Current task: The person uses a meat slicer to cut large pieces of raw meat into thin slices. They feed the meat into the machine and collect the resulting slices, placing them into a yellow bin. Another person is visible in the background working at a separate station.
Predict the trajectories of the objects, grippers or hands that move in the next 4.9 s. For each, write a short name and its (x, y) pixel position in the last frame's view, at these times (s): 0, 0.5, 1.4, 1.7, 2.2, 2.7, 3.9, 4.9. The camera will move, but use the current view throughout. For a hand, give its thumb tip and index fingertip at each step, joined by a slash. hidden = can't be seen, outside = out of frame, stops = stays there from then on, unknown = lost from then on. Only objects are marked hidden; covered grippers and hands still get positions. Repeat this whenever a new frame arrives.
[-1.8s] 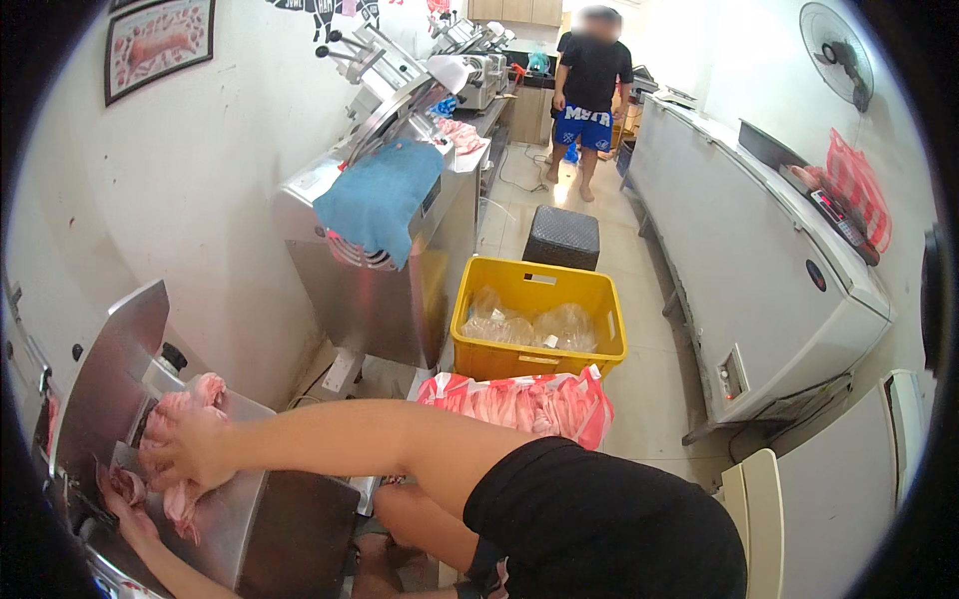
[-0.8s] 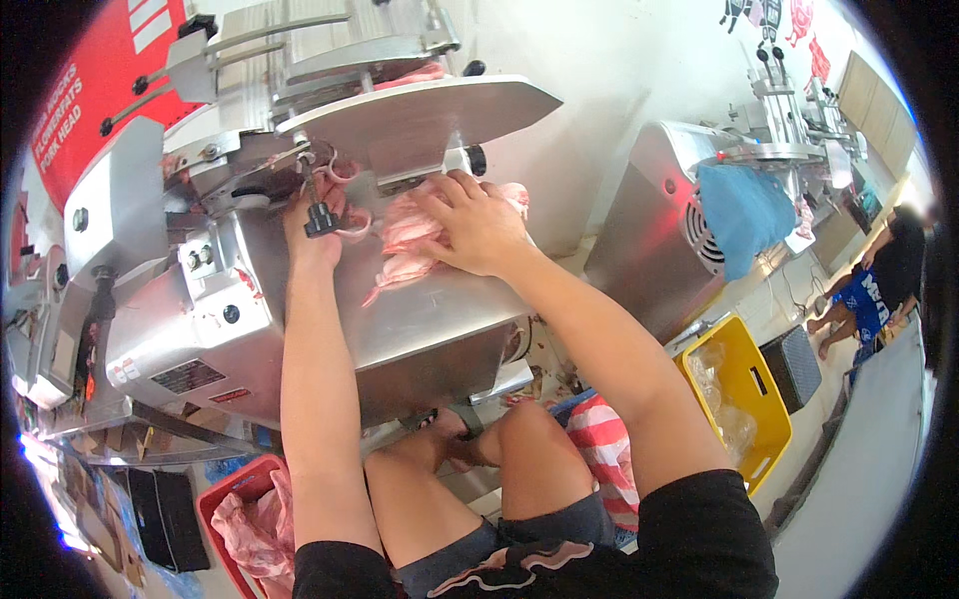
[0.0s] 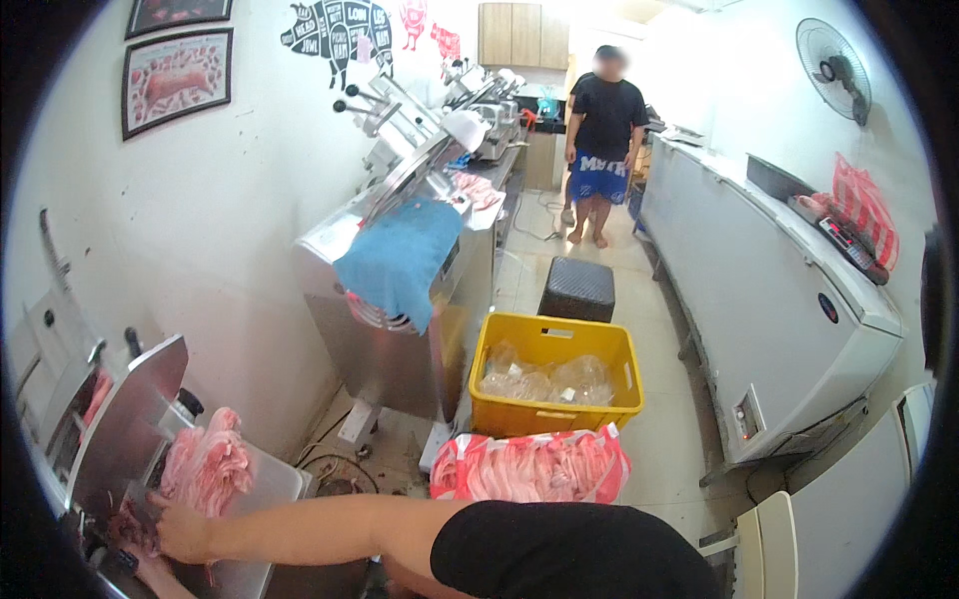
left hand: (110, 488)/(121, 481) (111, 503)/(120, 491) (102, 519)/(113, 507) (104, 514)/(113, 499) (104, 509)/(115, 498) (101, 515)/(112, 502) (103, 507)/(112, 497) (116, 495)/(121, 482)
right hand: (178, 547)/(179, 543) (166, 558)/(121, 501) (175, 555)/(154, 531) (162, 555)/(123, 506) (162, 555)/(134, 517) (161, 555)/(139, 528) (154, 539)/(125, 503) (161, 576)/(141, 560)

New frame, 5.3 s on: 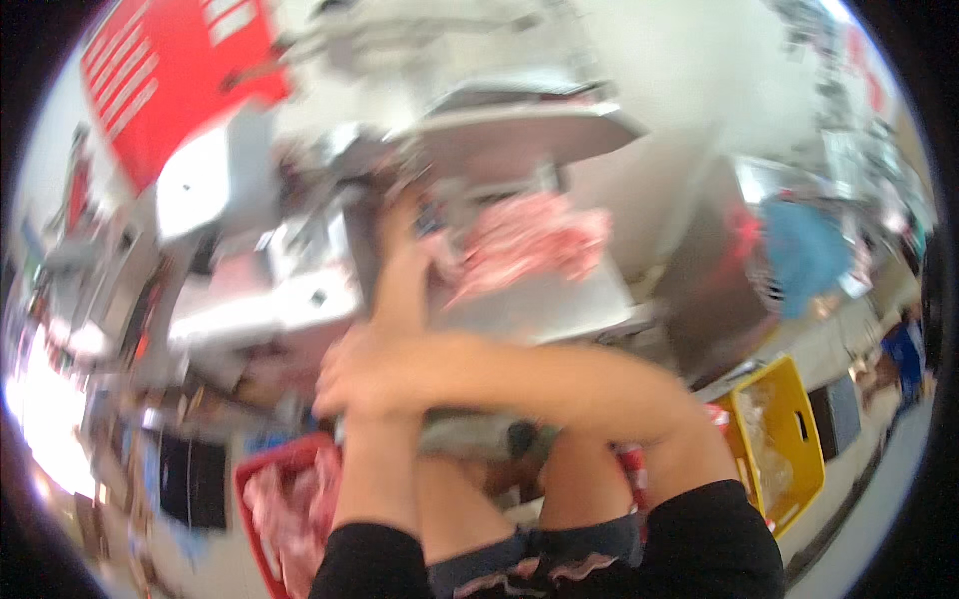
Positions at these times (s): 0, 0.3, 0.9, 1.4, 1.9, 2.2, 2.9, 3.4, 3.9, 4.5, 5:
left hand: (420, 187)/(421, 182) (406, 190)/(410, 187) (387, 195)/(394, 190) (391, 188)/(397, 184) (397, 193)/(401, 188) (380, 194)/(390, 188) (385, 194)/(409, 197) (390, 202)/(397, 204) (398, 193)/(403, 192) stops
right hand: (368, 401)/(347, 395) (330, 372)/(340, 367) (608, 256)/(606, 248) (614, 254)/(611, 243) (458, 266)/(460, 214) (419, 270)/(423, 240) (416, 255)/(417, 203) (437, 277)/(441, 252) (434, 257)/(438, 182) (435, 264)/(432, 225) (433, 251)/(439, 181)

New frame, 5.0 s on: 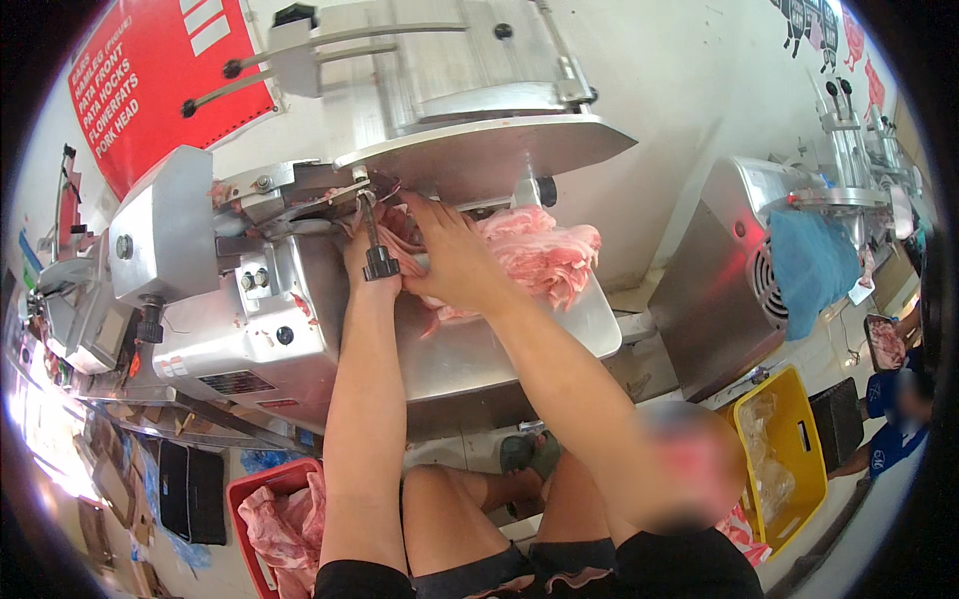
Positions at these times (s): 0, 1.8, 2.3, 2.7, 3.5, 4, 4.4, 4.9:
pile of thin pork slices: (536, 258) (536, 258) (501, 244) (501, 258) (508, 256) (537, 263) (527, 261) (529, 266)
left hand: (379, 207)/(380, 205) (386, 191)/(400, 187) (408, 192)/(418, 184) (401, 199)/(410, 188) (356, 206)/(368, 200) (373, 201)/(387, 183) (362, 217)/(359, 192) (347, 205)/(371, 193)
right hand: (409, 275)/(413, 197) (411, 279)/(414, 246) (513, 225)/(530, 202) (483, 269)/(499, 207) (472, 267)/(495, 205) (494, 266)/(515, 209) (484, 265)/(505, 208) (487, 259)/(512, 210)

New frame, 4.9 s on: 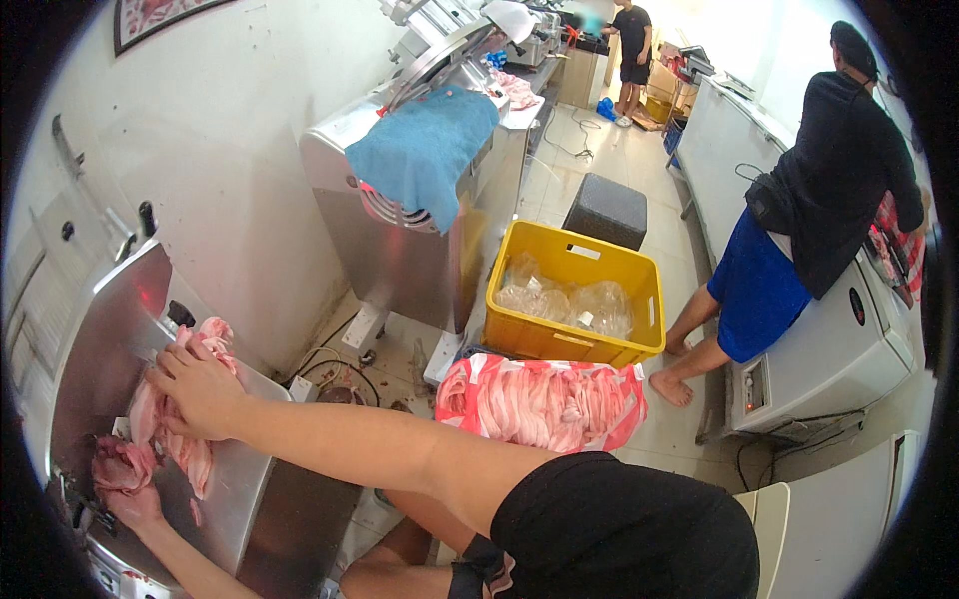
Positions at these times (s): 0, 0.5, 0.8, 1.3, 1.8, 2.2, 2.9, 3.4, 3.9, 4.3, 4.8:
pile of thin pork slices: (183, 412) (186, 410) (190, 396) (190, 406) (186, 404) (188, 405) (188, 408) (195, 383) (188, 410) (186, 408) (180, 408)
left hand: (98, 460)/(100, 436) (85, 454)/(97, 428) (136, 391)/(135, 377) (101, 454)/(101, 444) (95, 439)/(106, 425) (88, 452)/(103, 444) (106, 448)/(107, 437) (110, 426)/(115, 419) (101, 438)/(101, 429) (113, 447)/(109, 438) (128, 408)/(122, 403)
right hand: (176, 422)/(156, 370) (177, 421)/(158, 373) (175, 370)/(163, 332) (175, 422)/(149, 390) (173, 406)/(158, 367) (175, 406)/(160, 366) (174, 406)/(159, 367) (148, 461)/(129, 411) (170, 411)/(146, 381) (166, 428)/(141, 384) (155, 385)/(146, 364)

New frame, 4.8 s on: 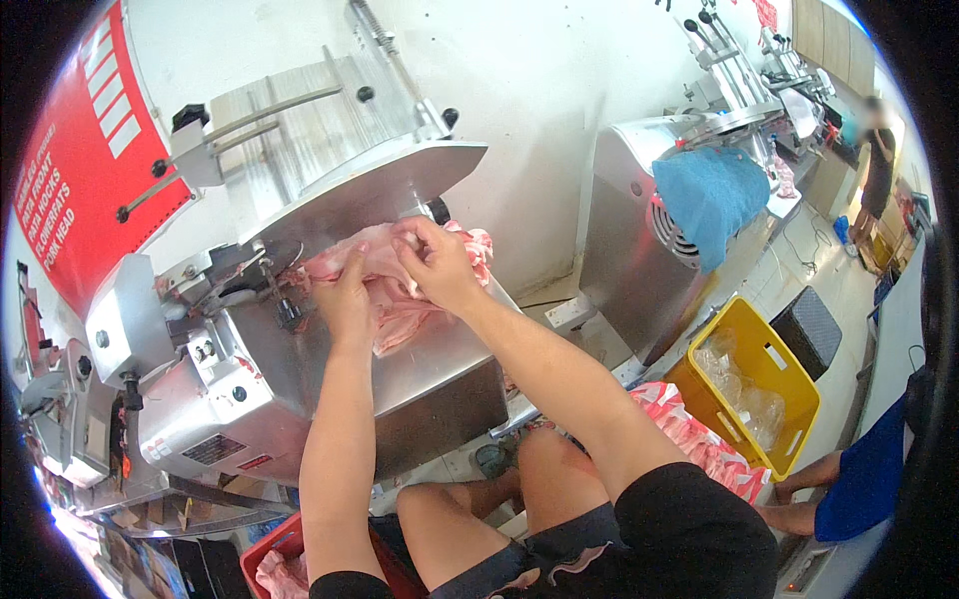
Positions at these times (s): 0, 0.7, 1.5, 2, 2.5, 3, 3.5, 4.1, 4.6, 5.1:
pile of thin pork slices: (397, 282) (380, 281) (386, 268) (390, 274) (393, 276) (391, 275) (378, 277) (395, 278) (384, 280) (404, 289)
left hand: (350, 253)/(344, 247) (263, 268)/(266, 255) unknown
right hand: (397, 251)/(398, 231) (364, 302)/(361, 279) (376, 290)/(376, 270) (383, 291)/(381, 272) (382, 293)/(381, 275) (381, 292)/(378, 271) (378, 292)/(370, 271) (379, 291)/(378, 270) (384, 284)/(382, 265) (391, 284)/(381, 267)

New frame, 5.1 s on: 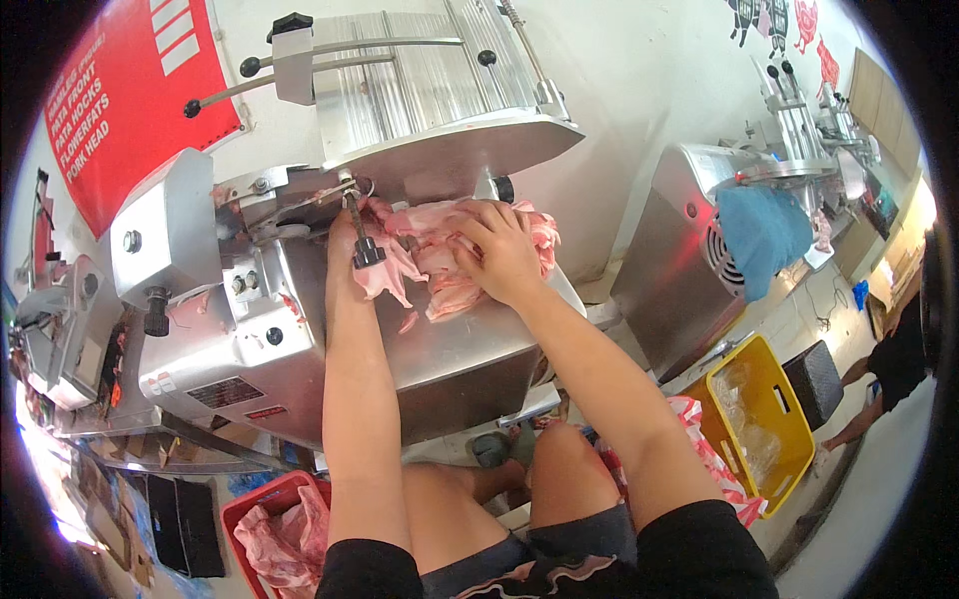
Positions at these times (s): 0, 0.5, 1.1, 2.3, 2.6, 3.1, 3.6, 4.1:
pile of thin pork slices: (468, 255) (457, 248) (490, 285) (481, 261) (547, 270) (702, 356) (693, 467) (684, 455)
red and white striped plastic bag of sliced meat: (701, 457) (701, 457) (701, 457) (701, 457) (701, 457) (701, 457) (680, 463) (698, 463)
left hand: (355, 197)/(368, 205) (355, 200)/(372, 202) (363, 213)/(366, 225) (499, 272)/(466, 205) (551, 291)/(524, 220) (707, 396)/(707, 314) (675, 410)/(674, 407) (692, 413)/(701, 397)
right hand: (460, 246)/(454, 226) (502, 218)/(500, 195) (538, 296)/(529, 281) (550, 212)/(535, 209) (626, 243)/(585, 227) (737, 353)/(708, 327) (713, 446)/(693, 445) (731, 432)/(714, 427)

